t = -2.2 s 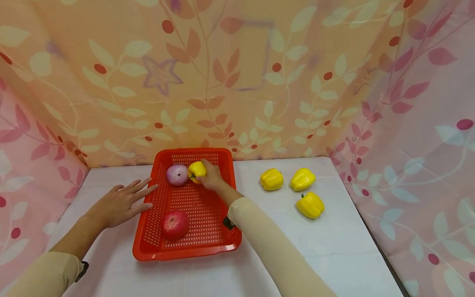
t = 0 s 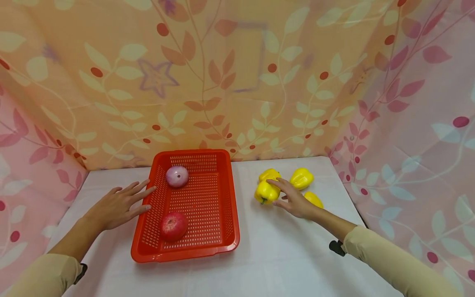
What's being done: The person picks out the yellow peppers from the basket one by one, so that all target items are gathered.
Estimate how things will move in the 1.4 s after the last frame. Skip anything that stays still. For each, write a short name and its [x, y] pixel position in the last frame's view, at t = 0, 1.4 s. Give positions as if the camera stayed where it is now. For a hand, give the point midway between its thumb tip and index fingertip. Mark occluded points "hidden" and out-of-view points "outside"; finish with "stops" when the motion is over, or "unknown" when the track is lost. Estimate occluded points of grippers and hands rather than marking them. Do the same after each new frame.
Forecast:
yellow bell pepper: [266, 192] [271, 203]
right hand: [269, 192] [272, 204]

